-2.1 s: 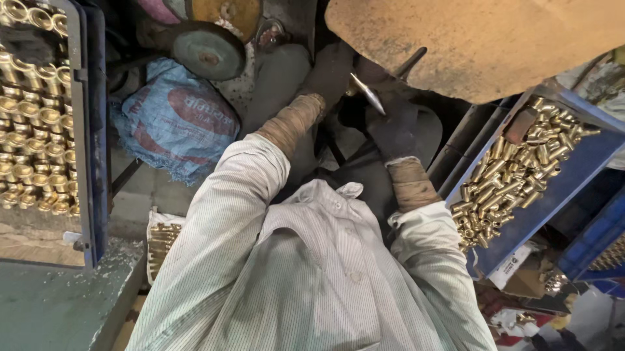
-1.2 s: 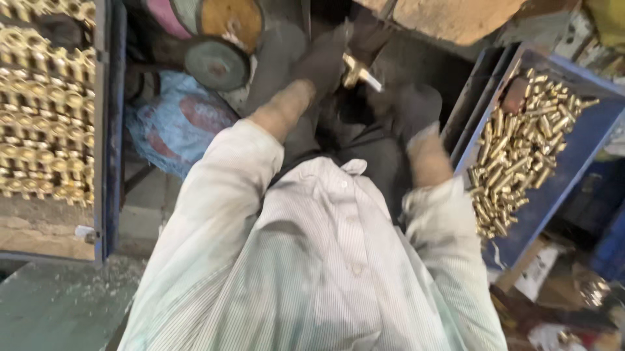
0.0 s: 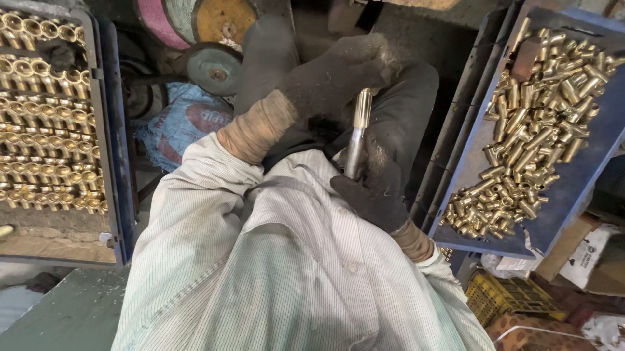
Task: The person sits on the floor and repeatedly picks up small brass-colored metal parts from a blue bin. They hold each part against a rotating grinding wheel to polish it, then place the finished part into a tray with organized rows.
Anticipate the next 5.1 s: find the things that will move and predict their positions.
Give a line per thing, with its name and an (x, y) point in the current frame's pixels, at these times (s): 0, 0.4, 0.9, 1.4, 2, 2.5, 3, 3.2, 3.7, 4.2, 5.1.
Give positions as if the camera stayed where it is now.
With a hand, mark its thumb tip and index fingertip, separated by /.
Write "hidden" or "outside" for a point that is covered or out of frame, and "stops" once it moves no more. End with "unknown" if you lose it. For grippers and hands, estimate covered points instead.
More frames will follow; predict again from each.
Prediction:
brass tee fitting: (362, 108) (320, 114) (298, 98) (302, 93) (292, 93) (292, 88) (325, 77) (324, 56) (337, 52) (342, 60) (343, 56)
tapered steel rod: (353, 153) (334, 155) (304, 137) (309, 131) (301, 128) (299, 124) (350, 109) (348, 80) (356, 57) (358, 60) (363, 64)
reddish-brown polishing compound bar: (525, 59) (525, 59) (526, 74) (373, 73) (345, 65) (530, 46) (516, 55) stops
dirty crumpled rag: (387, 64) (325, 90) (304, 87) (309, 79) (297, 80) (297, 77) (318, 50) (313, 32) hidden hidden hidden
left hand: (388, 77)/(386, 75) (322, 107)/(332, 86) (296, 77)/(300, 76) (296, 70)/(308, 67) (284, 66)/(294, 60) (289, 67)/(298, 58) (308, 47)/(317, 38) (315, 26)/(320, 24) (325, 44)/(327, 21) (332, 38)/(334, 28) (333, 53)/(330, 26)
right hand: (337, 178)/(355, 135) (379, 158)/(380, 125) (529, 67)/(537, 62) (382, 79)/(377, 57) (349, 59)/(343, 46) (516, 33)/(529, 26) (371, 106)/(377, 90) (337, 84)/(347, 70) (354, 68)/(355, 63) (372, 65)/(365, 58) (361, 75)/(364, 64)

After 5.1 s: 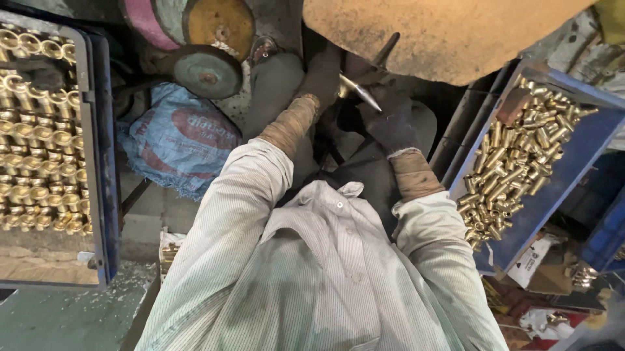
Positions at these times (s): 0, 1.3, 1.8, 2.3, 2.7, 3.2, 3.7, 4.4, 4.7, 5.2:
brass tee fitting: (347, 85) (334, 82) (326, 84) (327, 86) (328, 90) (325, 92) (322, 92) (334, 89) (332, 82) (324, 90)
tapered steel rod: (368, 98) (363, 101) (354, 88) (346, 89) (344, 93) (341, 90) (340, 88) (350, 84) (367, 91) (343, 85)
dirty crumpled rag: hidden (321, 52) (310, 62) hidden hidden hidden hidden (314, 56) (312, 53) hidden
left hand: (335, 78)/(334, 52) (320, 60)/(324, 55) (310, 75)/(309, 68) (312, 68)/(314, 59) (318, 73)/(317, 65) (311, 77)/(310, 58) (305, 70)/(300, 59) (318, 73)/(318, 56) (312, 64)/(306, 70) (306, 84)/(306, 60)
right hand: (365, 108)/(369, 99) (358, 113)/(363, 92) (364, 90)/(360, 80) (356, 88)/(352, 81) (351, 90)/(350, 84) (352, 95)/(350, 81) (357, 83)/(351, 87) (353, 92)/(353, 77) (369, 99)/(371, 89) (358, 81)/(356, 76)

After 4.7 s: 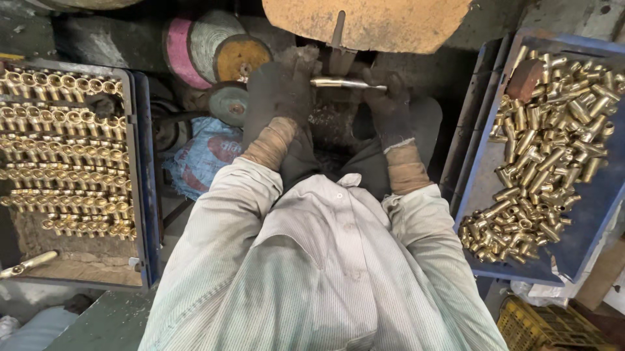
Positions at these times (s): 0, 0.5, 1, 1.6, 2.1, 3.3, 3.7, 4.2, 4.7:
brass tee fitting: (328, 82) (330, 93) (332, 94) (331, 125) (348, 87) (342, 88) (333, 136) (365, 148) (367, 150)
tapered steel rod: (363, 85) (349, 87) (350, 98) (352, 155) (362, 96) (363, 88) (332, 181) (351, 194) (353, 191)
dirty crumpled rag: (306, 59) hidden hidden (323, 91) hidden hidden (347, 95) (390, 108) (392, 111)
left hand: (306, 68)/(304, 75) (312, 90)/(309, 68) (318, 82)/(317, 69) (319, 85)/(332, 86) (330, 57)/(343, 59) (337, 72)/(332, 57) (344, 107)/(347, 101) (383, 88)/(392, 95) (381, 111)/(394, 100)
right hand: (367, 93)/(366, 82) (362, 81)/(360, 76) (349, 101)/(350, 94) (344, 165)/(353, 136) (370, 109)/(371, 96) (382, 102)/(365, 93) (317, 203)/(319, 187) (329, 214)/(331, 197) (333, 210)/(333, 192)

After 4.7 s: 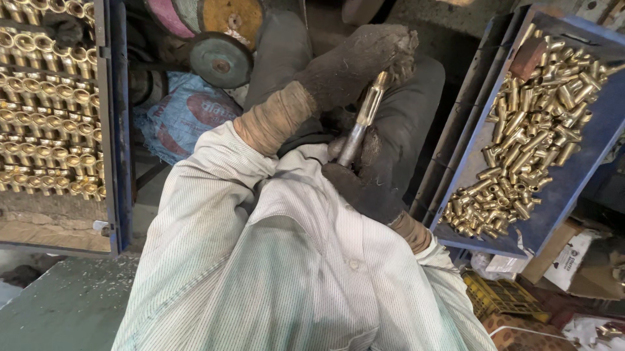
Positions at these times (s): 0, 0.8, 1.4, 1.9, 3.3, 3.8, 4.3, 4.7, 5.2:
brass tee fitting: (372, 99) (353, 61) (345, 35) (348, 36) (346, 50) (344, 52) (328, 27) (328, 39) (326, 38)
tapered steel rod: (352, 144) (374, 94) (360, 45) (369, 45) (365, 47) (365, 48) (352, 35) (354, 46) (347, 46)
dirty crumpled rag: (402, 60) (347, 19) hidden hidden hidden hidden outside (304, 10) hidden
left hand: (391, 59)/(407, 48) (349, 11)/(357, 28) outside (342, 8)/outside (332, 9)/(342, 23) (337, 23)/(340, 30) outside/(326, 3) (310, 23)/(318, 10) (312, 18)/(317, 3)
right hand: (327, 164)/(329, 144) (364, 99)/(376, 72) (372, 57)/(375, 24) (376, 55)/(377, 43) (371, 54)/(367, 51) (369, 55)/(366, 49) (350, 51)/(354, 43) (367, 50)/(366, 43) (356, 44)/(356, 39)

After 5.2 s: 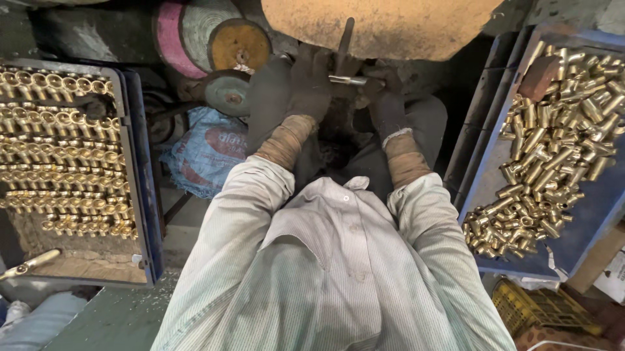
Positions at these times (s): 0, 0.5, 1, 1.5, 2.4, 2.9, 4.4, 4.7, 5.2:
brass tee fitting: (339, 79) (340, 82) (344, 82) (346, 82) (366, 149) (360, 118) (351, 80) (343, 74) (353, 145)
tapered steel rod: (360, 82) (363, 78) (366, 78) (366, 76) (355, 199) (366, 177) (379, 86) (371, 96) (347, 192)
dirty crumpled rag: hidden hidden hidden hidden (399, 102) (376, 74) hidden (331, 40) (374, 106)
left hand: (323, 66)/(326, 52) (327, 67)/(325, 53) (326, 74)/(330, 58) (329, 69)/(331, 55) (386, 109)/(393, 103) (371, 67)/(383, 59) (344, 64)/(343, 47) (335, 43)/(338, 39) (368, 111)/(374, 91)
right hand: (369, 79)/(369, 74) (378, 68)/(377, 70) (382, 67)/(378, 74) (384, 65)/(374, 65) (336, 230)/(338, 181) (349, 186)/(361, 162) (391, 74)/(378, 73) (378, 92)/(371, 99) (328, 216)/(330, 175)

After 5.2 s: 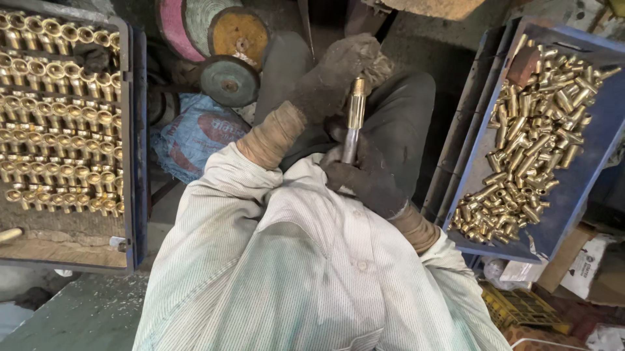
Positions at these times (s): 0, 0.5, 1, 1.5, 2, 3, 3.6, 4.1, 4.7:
brass tee fitting: (356, 103) (361, 100) (261, 139) (218, 156) (119, 142) hidden hidden hidden hidden
tapered steel rod: (351, 146) (357, 143) (287, 140) (233, 153) (249, 115) (339, 121) (336, 118) (328, 125) (514, 177)
dirty crumpled rag: (376, 70) (381, 61) (239, 118) (197, 138) hidden hidden hidden (113, 137) (254, 70)
left hand: (370, 74)/(377, 55) (376, 69)/(375, 43) (244, 128)/(250, 121) (198, 144)/(208, 134) (112, 153)/(101, 148) unknown
right hand: (332, 168)/(332, 133) (341, 171)/(335, 137) (297, 142)/(288, 127) (238, 146)/(231, 145) (257, 109)/(250, 108) (342, 115)/(336, 116) (344, 107)/(333, 105) (344, 114)/(325, 93) (487, 170)/(490, 158)

